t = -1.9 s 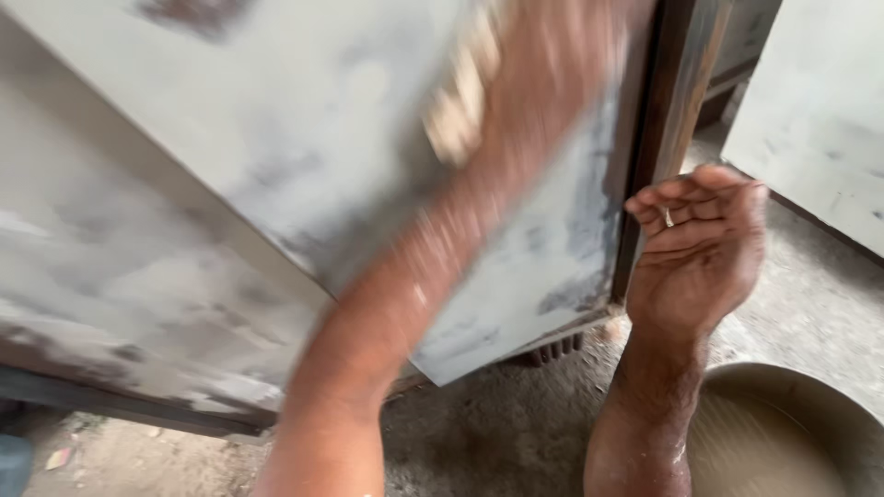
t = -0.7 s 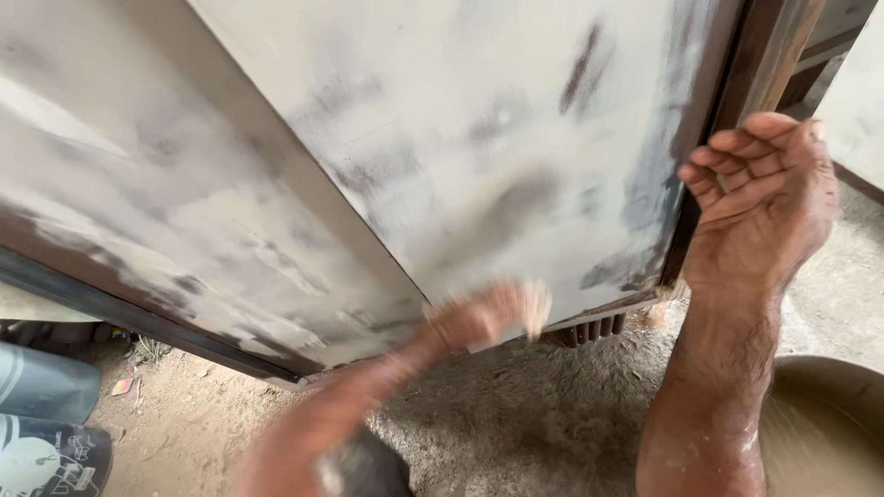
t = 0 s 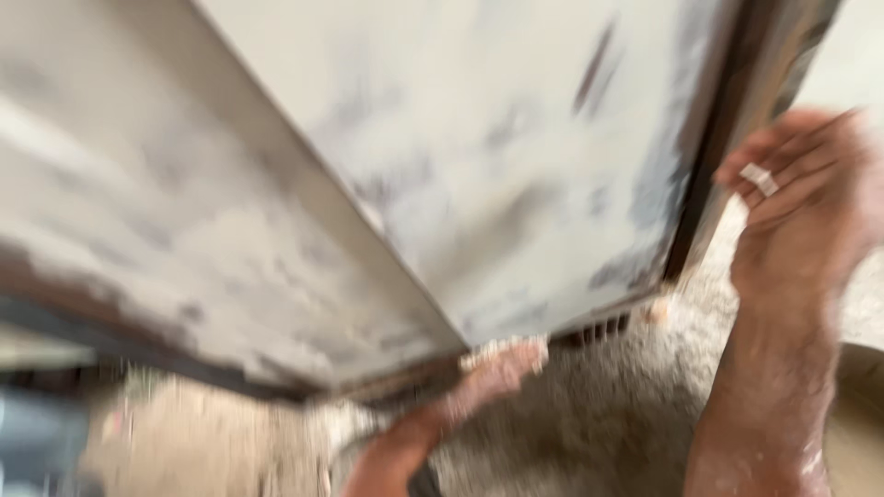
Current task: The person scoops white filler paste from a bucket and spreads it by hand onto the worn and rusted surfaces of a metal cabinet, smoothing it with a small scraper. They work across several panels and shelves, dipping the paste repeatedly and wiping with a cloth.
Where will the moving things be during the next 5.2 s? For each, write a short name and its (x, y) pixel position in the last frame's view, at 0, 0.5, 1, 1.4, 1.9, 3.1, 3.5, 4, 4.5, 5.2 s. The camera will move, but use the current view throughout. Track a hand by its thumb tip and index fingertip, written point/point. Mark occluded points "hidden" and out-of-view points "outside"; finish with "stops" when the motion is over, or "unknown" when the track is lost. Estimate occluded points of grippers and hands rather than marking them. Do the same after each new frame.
beige cloth rag: (504, 352) (793, 42) (739, 213) (719, 276) (591, 337) hidden hidden outside hidden hidden
grey bucket: (854, 421) (854, 421) (854, 421) (854, 421) (854, 421) hidden outside outside outside outside
metal cabinet door with handle slot: (497, 152) (497, 152) (497, 152) (497, 152) (477, 172) (729, 322) (807, 309) (801, 363) stops
plain metal cabinet door: (180, 221) (180, 221) (180, 221) (180, 221) (180, 221) (180, 221) (180, 221) (180, 221) (253, 449) outside
left hand: (512, 377)/(534, 366) (640, 125)/(693, 8) (494, 345)/(504, 253) (406, 308)/(415, 286) (390, 259)/(359, 218) outside outside (732, 381)/(731, 356) outside outside
right hand: (839, 145)/(779, 147) (747, 87)/(835, 31) unknown

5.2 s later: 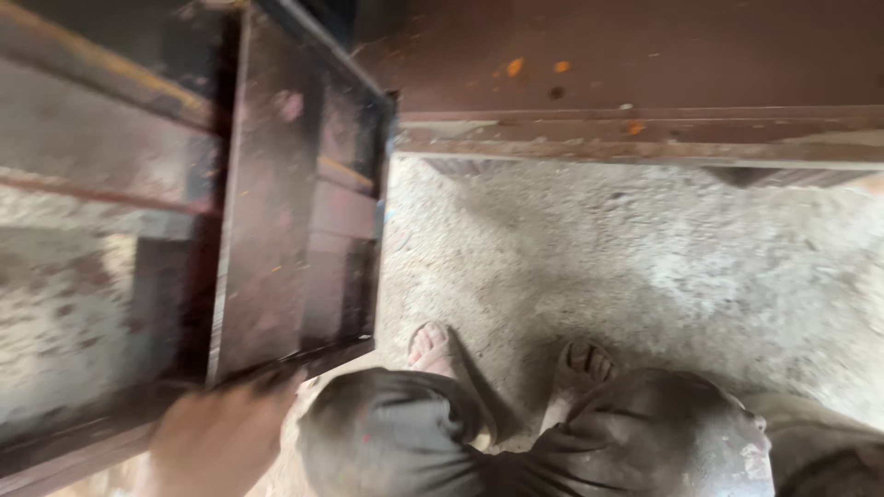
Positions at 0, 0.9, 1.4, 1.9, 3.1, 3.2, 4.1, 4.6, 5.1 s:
beige cloth rag: hidden hidden outside outside (830, 465) (837, 466) (802, 457) (837, 485) outside
plain metal cabinet door: (173, 221) (274, 43) stops
left hand: (275, 404)/(280, 380) outside outside outside/(882, 468) outside outside (858, 439)/(851, 451) outside outside

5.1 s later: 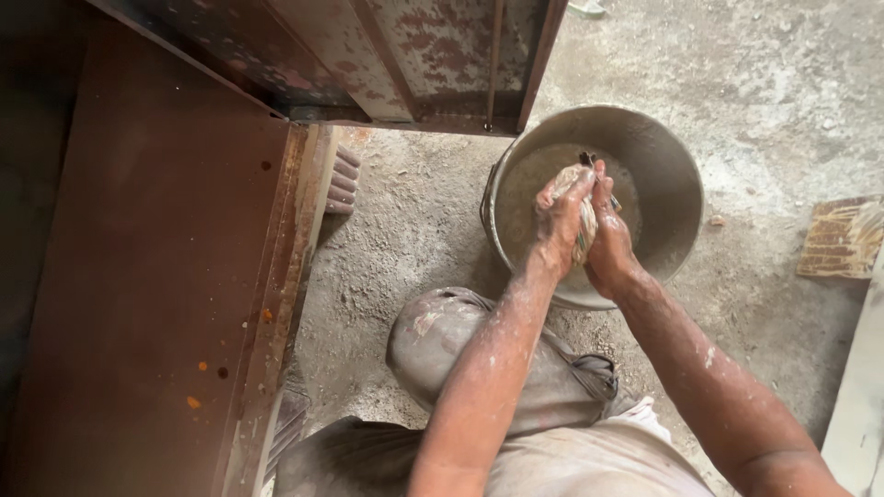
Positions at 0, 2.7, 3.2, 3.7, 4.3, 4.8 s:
right hand: (610, 184)/(577, 185) outside unknown

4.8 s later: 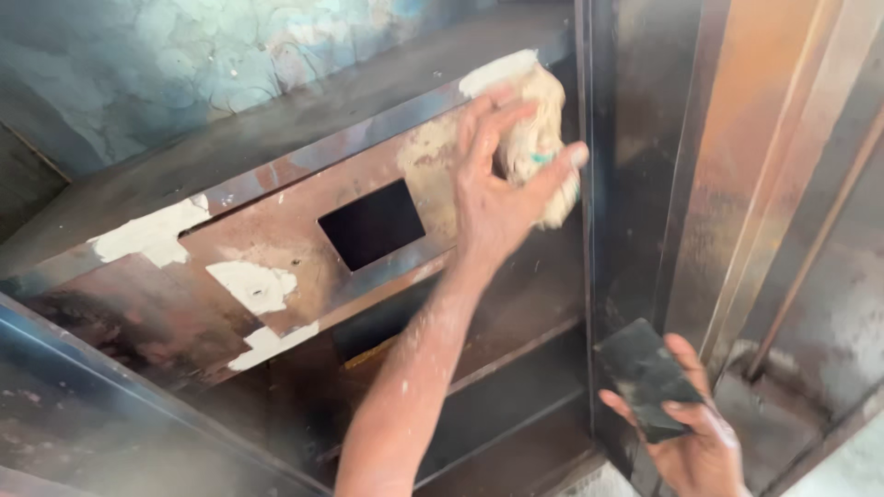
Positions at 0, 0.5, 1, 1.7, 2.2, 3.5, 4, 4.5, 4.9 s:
beige cloth rag: (539, 145) (505, 92) (534, 225) (440, 121) (444, 122) (434, 132) (443, 101) (458, 91) (441, 84)
dark rectangular sandpaper piece: (649, 378) (625, 357) (604, 353) hidden hidden (540, 75) hidden hidden hidden
left hand: (567, 157)/(526, 114) (525, 146)/(532, 95) (509, 266)/(525, 252) (455, 167)/(458, 120) (461, 160)/(449, 112) (447, 137)/(427, 92) (446, 91)/(437, 46) (463, 81)/(459, 34) (447, 85)/(443, 35)
right hand: (675, 417)/(667, 347) (651, 361)/(631, 320) (619, 354)/(611, 322) (471, 153)/(501, 96) (476, 137)/(513, 81) (504, 149)/(501, 99) (496, 169)/(490, 134) (497, 161)/(513, 91) (508, 149)/(496, 92)

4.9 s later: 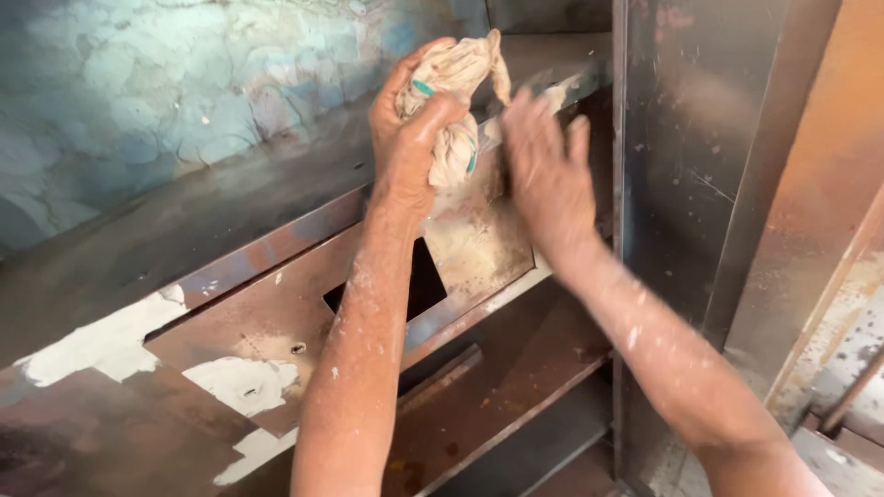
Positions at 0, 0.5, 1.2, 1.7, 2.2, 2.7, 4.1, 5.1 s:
beige cloth rag: (450, 105) (445, 109) (464, 147) (465, 158) (471, 157) stops
dark rectangular sandpaper piece: hidden hidden (548, 101) (517, 166) (537, 97) (547, 146) (498, 82) (534, 71)
left hand: (458, 105)/(450, 48) (450, 104)/(434, 48) (477, 180)/(468, 127) (495, 196)/(477, 138) (489, 197)/(481, 145) stops
right hand: (520, 174)/(505, 112) (525, 145)/(508, 80) (540, 188)/(554, 110) (498, 201)/(525, 134) (513, 164)/(540, 100) (502, 192)/(518, 120) (508, 157)/(497, 108) (508, 169)/(535, 107)

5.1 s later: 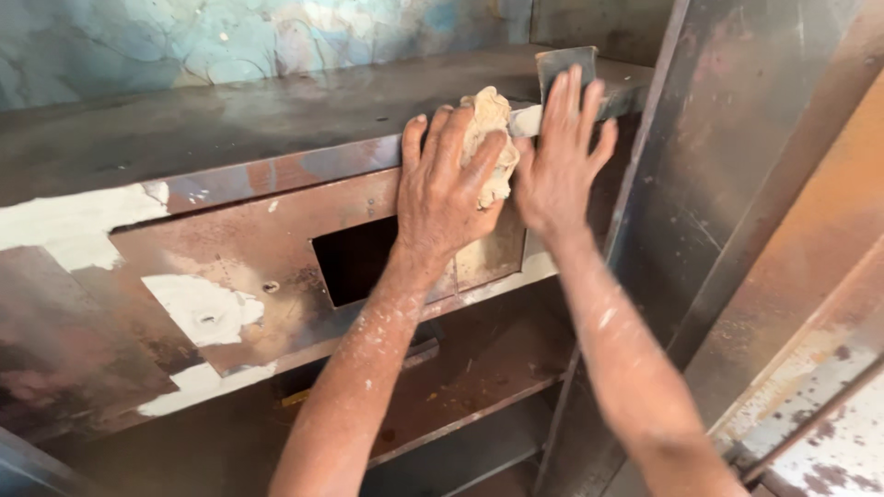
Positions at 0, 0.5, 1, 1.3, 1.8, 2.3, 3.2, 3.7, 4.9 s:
beige cloth rag: (490, 144) (489, 146) (484, 147) (478, 149) (467, 155) (462, 151) (569, 236) (509, 341) (518, 312)
dark rectangular sandpaper piece: (566, 80) (552, 161) (547, 135) (545, 118) (540, 89) (512, 97) (605, 340) (530, 224) (582, 128)
left hand: (497, 189)/(499, 134) (493, 189)/(496, 135) (491, 194)/(493, 138) (486, 197)/(490, 141) (477, 195)/(475, 144) (469, 190)/(457, 135) (568, 249)/(581, 226) (510, 334)/(516, 320) (504, 342)/(520, 315)
right hand: (516, 169)/(558, 116) (521, 165)/(564, 111) (529, 117)/(552, 70) (554, 103)/(579, 66) (502, 151)/(505, 102) (482, 147)/(511, 91) (602, 350)/(606, 322) (490, 225)/(520, 173) (576, 203)/(572, 129)

